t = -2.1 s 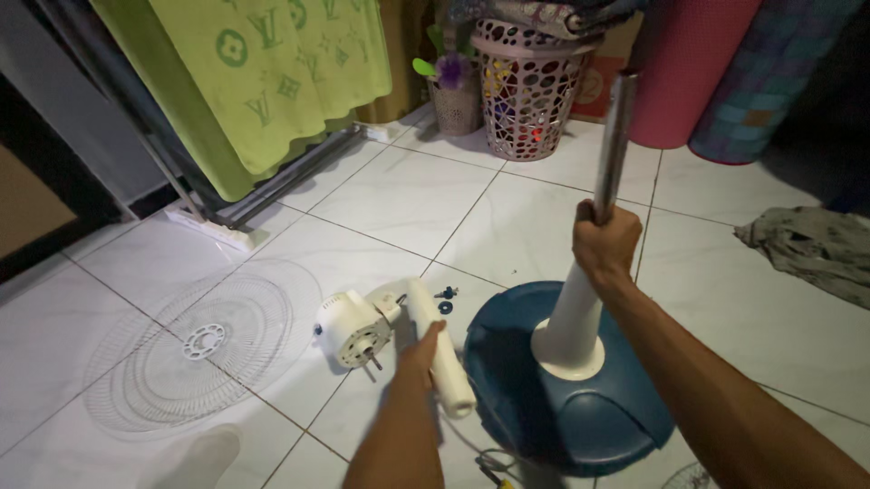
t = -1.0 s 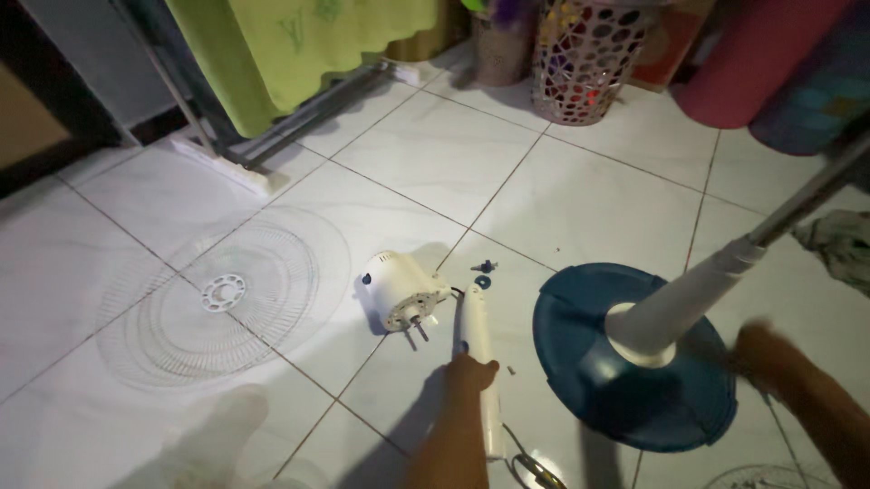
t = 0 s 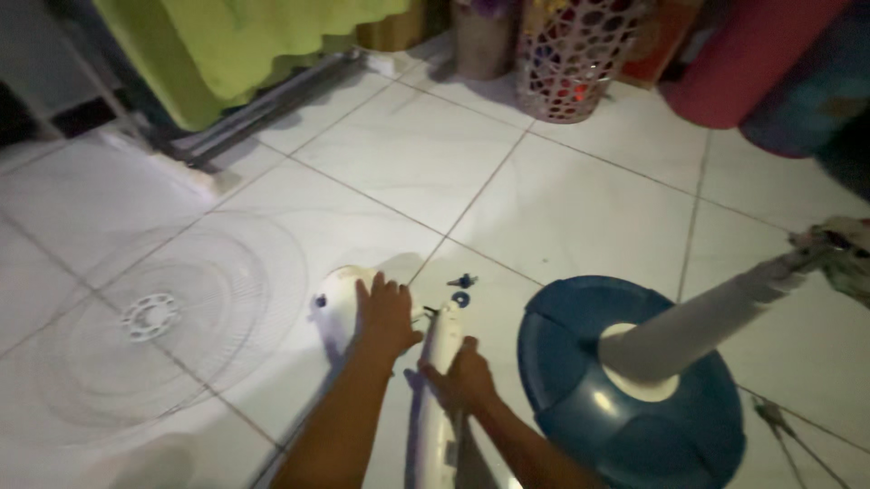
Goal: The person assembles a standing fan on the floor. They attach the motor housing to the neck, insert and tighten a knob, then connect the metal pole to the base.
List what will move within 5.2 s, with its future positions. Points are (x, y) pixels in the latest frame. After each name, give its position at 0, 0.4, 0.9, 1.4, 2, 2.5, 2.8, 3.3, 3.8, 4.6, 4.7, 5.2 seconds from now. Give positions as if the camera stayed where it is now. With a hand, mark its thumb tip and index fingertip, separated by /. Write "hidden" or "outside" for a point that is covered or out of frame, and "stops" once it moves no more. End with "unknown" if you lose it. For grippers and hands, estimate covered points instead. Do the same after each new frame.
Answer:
white fan neck with control buttons: (438, 405) (463, 415) (481, 454) (494, 478) (498, 487) outside outside outside outside outside outside outside
white fan motor housing: (351, 304) (360, 304) (354, 343) (354, 386) (357, 373) (356, 383) (362, 381) (371, 391) (367, 373) (356, 373) (354, 373) (360, 379)
left hand: (420, 338)/(400, 286) (398, 326)/(403, 317) (397, 377)/(405, 345) (426, 400)/(426, 378) (421, 371)/(414, 361) (409, 393)/(423, 369) (396, 392)/(376, 343) (382, 418)/(379, 352) (408, 434)/(385, 439) (367, 411)/(352, 407) (365, 415)/(352, 410) (361, 423)/(352, 416)
right hand: (425, 367)/(465, 352) (445, 383)/(467, 345) (463, 439)/(462, 396) (475, 475)/(467, 420) (481, 478)/(472, 426) outside/(464, 455) (482, 481)/(471, 441) outside/(457, 470) outside/(453, 440) outside/(442, 432) outside/(441, 433) (448, 486)/(437, 441)

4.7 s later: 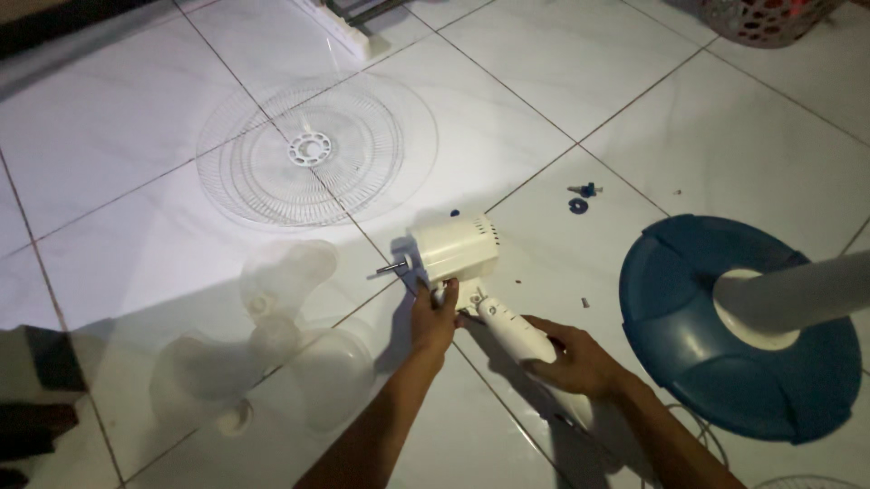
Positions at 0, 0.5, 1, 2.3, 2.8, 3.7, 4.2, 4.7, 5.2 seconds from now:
white fan neck with control buttons: (546, 364) (540, 361) (534, 369) (532, 354) stops
white fan motor housing: (453, 246) (458, 252) (471, 259) (475, 236) (476, 240) (468, 231) (458, 229) (454, 222) (453, 244)
round blue washer: (578, 205) (578, 205) (578, 205) (567, 226) (503, 288) hidden hidden hidden hidden
left hand: (456, 283)/(442, 278) (452, 288)/(442, 282) (455, 289)/(455, 285) (471, 281)/(453, 265) (473, 286)/(467, 283) (460, 262)/(470, 270) (439, 283)/(454, 276) (463, 260)/(431, 228) (472, 273)/(442, 211)
right hand: (527, 366)/(521, 319) (521, 359)/(515, 324) (516, 378)/(500, 339) (565, 229)/(570, 229) (518, 292)/(516, 287) (498, 262)/(528, 243) (438, 256)/(488, 208) (499, 230)/(484, 237) (505, 248)/(487, 263)

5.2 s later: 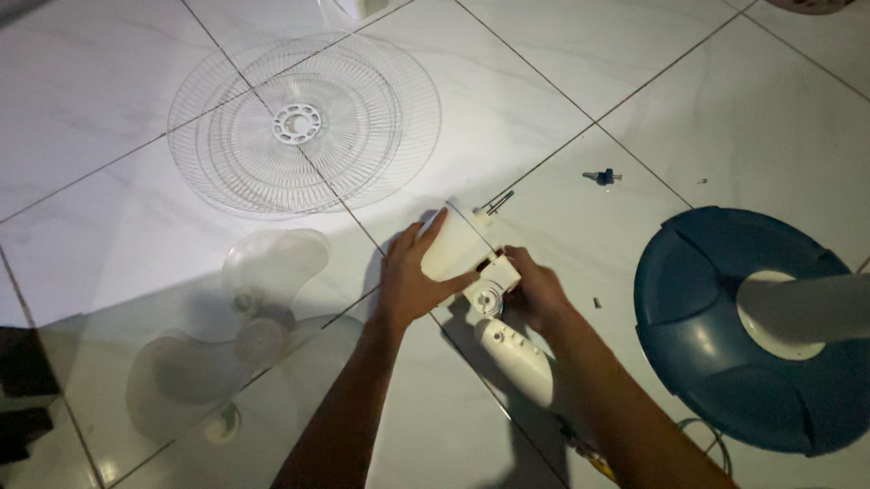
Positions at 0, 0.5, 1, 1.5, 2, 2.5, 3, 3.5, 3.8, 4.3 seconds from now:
white fan motor housing: (453, 244) (450, 246) (446, 260) (437, 257) (438, 256) (440, 250) stops
round blue washer: hidden (511, 292) (497, 309) (488, 301) (485, 300) (482, 299) (486, 290) stops
left hand: (474, 279)/(441, 210) (472, 275)/(438, 213) (467, 311)/(476, 314) (473, 302)/(480, 298) (478, 301)/(480, 302) (474, 298)/(479, 300) (476, 292)/(477, 294) (482, 288)/(484, 287) (490, 293)/(492, 294) (480, 286)/(485, 289)
right hand: (509, 250)/(489, 264) (521, 303)/(525, 284) (510, 313)/(510, 308) (500, 304)/(498, 300) (500, 301)/(506, 302) (495, 300)/(507, 300) (501, 307)/(500, 284) (503, 312)/(504, 286) (504, 314)/(502, 281) (505, 313)/(498, 280)

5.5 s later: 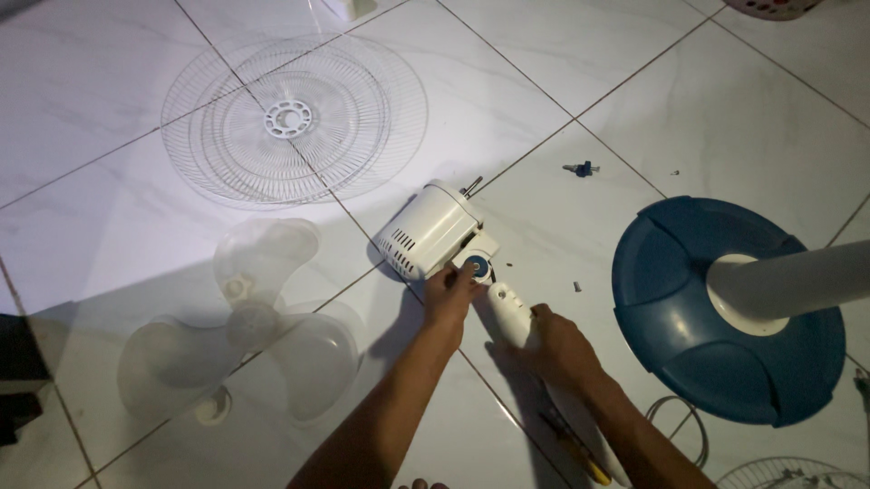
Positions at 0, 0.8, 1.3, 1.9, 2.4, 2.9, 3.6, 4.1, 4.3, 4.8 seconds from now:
white fan neck with control buttons: (542, 367) (545, 363) (542, 367) (542, 359) (541, 354) (543, 346) (531, 349) (534, 350) (534, 350) (536, 343)
left hand: (471, 265)/(475, 268) (465, 256)/(469, 259) (463, 260)/(468, 267) (463, 262)/(467, 266) (464, 264)/(465, 269) (462, 264)/(464, 274) (463, 258)/(463, 265) (455, 246)/(459, 250) (459, 250)/(462, 251) (460, 251)/(467, 251)
right hand: (495, 350)/(530, 317) (519, 312)/(527, 317) (519, 321)/(532, 314) (507, 319)/(517, 321) (504, 319)/(519, 306) (509, 310)/(524, 299) (494, 306)/(504, 309) (496, 310)/(508, 301) (495, 306)/(511, 298) (495, 303)/(514, 295)

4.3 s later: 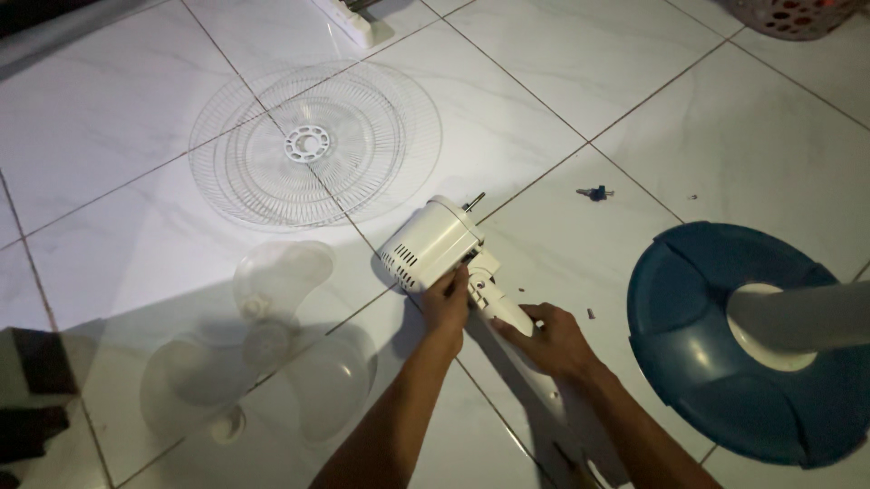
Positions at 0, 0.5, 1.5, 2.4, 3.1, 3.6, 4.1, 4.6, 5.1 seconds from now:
blue knob with metal bolt: (597, 193) (597, 193) (594, 185) (501, 290) (505, 299) (511, 299) (518, 291) (524, 283) (528, 289)
left hand: (465, 269)/(468, 269) (466, 270)/(473, 269) (470, 268)/(470, 264) (491, 301)/(492, 283) (495, 303)/(495, 287) (500, 300)/(502, 284) (505, 280)/(495, 285) (502, 281)/(488, 253) (510, 292)/(498, 252)
right hand: (499, 326)/(517, 317) (500, 323)/(519, 315) (590, 207)/(602, 169) (508, 284)/(494, 278) (527, 295)/(521, 281) (528, 294)/(515, 297) (535, 295)/(527, 286) (544, 288)/(532, 283) (546, 288)/(533, 284)

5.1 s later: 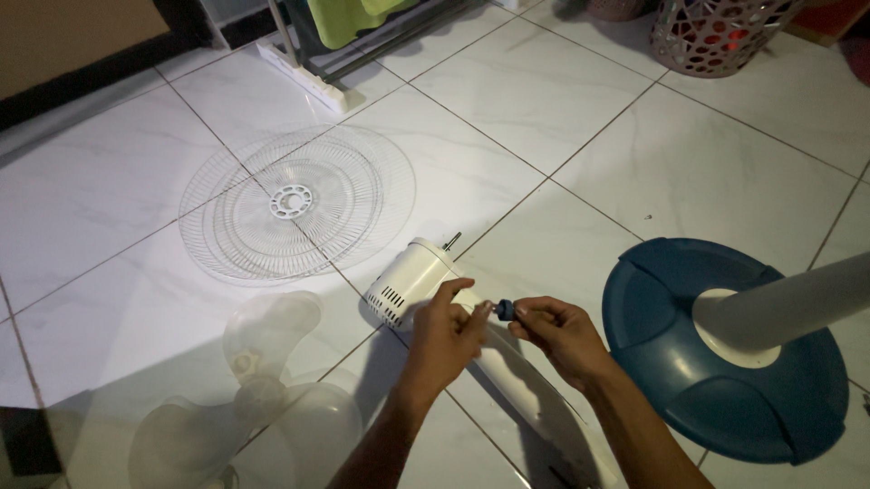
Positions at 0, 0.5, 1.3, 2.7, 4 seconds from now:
left hand: (490, 317)/(475, 281) (494, 321)/(480, 281) (488, 319)/(470, 296) (483, 327)/(477, 334) (487, 332)/(480, 323)

